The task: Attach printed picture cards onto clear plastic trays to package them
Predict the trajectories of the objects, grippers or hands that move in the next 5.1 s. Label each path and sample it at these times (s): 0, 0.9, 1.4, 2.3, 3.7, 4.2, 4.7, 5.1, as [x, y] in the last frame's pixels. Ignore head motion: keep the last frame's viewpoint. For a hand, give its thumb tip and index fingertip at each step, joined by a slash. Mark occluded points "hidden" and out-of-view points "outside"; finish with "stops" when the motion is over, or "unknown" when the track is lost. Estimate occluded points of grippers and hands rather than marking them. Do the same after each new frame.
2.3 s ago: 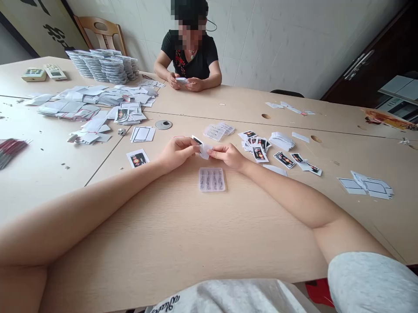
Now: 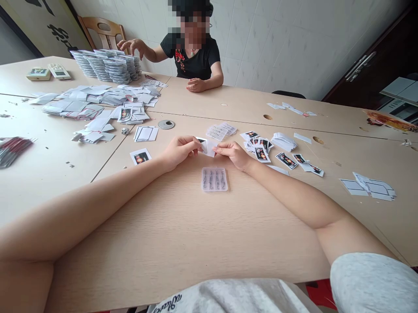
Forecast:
left hand: [201, 146]/[202, 152] [202, 145]/[201, 150] [201, 146]/[205, 154] [209, 156]/[204, 158] [209, 157]/[202, 162] [208, 154]/[202, 158] stops

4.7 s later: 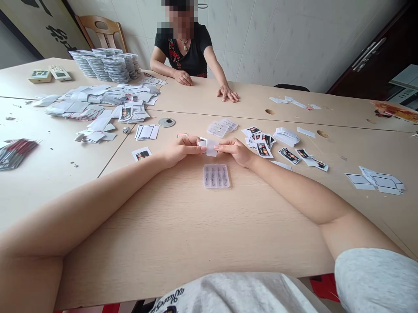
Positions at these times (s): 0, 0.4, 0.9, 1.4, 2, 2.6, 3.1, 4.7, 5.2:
white backing paper: [212, 149] [213, 148] [214, 148] [214, 148] [215, 148] [216, 148] [217, 148] [219, 148] [220, 146]
right hand: [215, 149]/[215, 156] [216, 149]/[214, 156] [217, 148]/[216, 154] [218, 147]/[222, 153] [219, 147]/[225, 153] [220, 146]/[226, 151] [221, 146]/[224, 151] [223, 145]/[222, 147] [224, 144]/[221, 147]

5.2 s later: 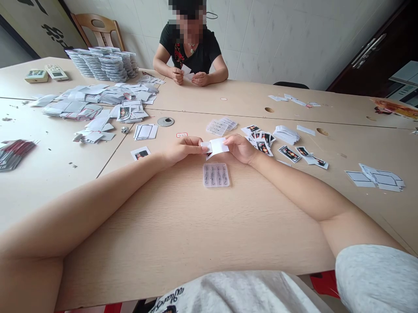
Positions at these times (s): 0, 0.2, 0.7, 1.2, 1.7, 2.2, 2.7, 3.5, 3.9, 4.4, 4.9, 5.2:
white backing paper: [219, 145] [219, 145] [220, 144] [221, 144] [221, 143] [222, 142] [222, 142] [223, 141] [224, 140] stops
right hand: [223, 143]/[220, 146] [223, 143]/[220, 145] [225, 142]/[226, 145] [226, 141]/[226, 144] [226, 140]/[227, 143] [227, 140]/[229, 142] [227, 139]/[229, 142] [229, 138]/[231, 140] [229, 137]/[232, 141] stops

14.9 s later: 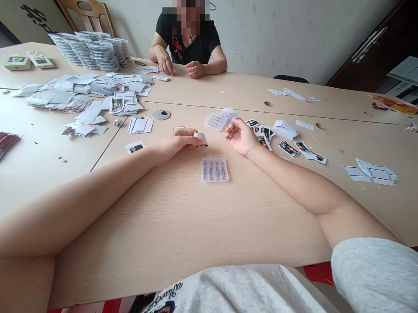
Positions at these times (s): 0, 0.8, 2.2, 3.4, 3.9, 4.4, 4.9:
printed picture card sticker: [201, 139] [201, 139] [217, 123] [222, 134] [223, 130] [223, 128] [222, 125]
white backing paper: [229, 113] [216, 132] stops
clear plastic tray with small dark items: [215, 170] [215, 170] [215, 170] [212, 158] stops
left hand: [203, 141]/[201, 148] [203, 141]/[200, 147] [211, 174]/[216, 158] [210, 163]/[215, 149] [211, 160]/[208, 148] stops
right hand: [233, 119]/[232, 118] [234, 114]/[231, 128] [219, 129]/[211, 125] [214, 140]/[216, 119] [218, 134]/[223, 128] [226, 128]/[226, 124] [225, 127]/[226, 124]

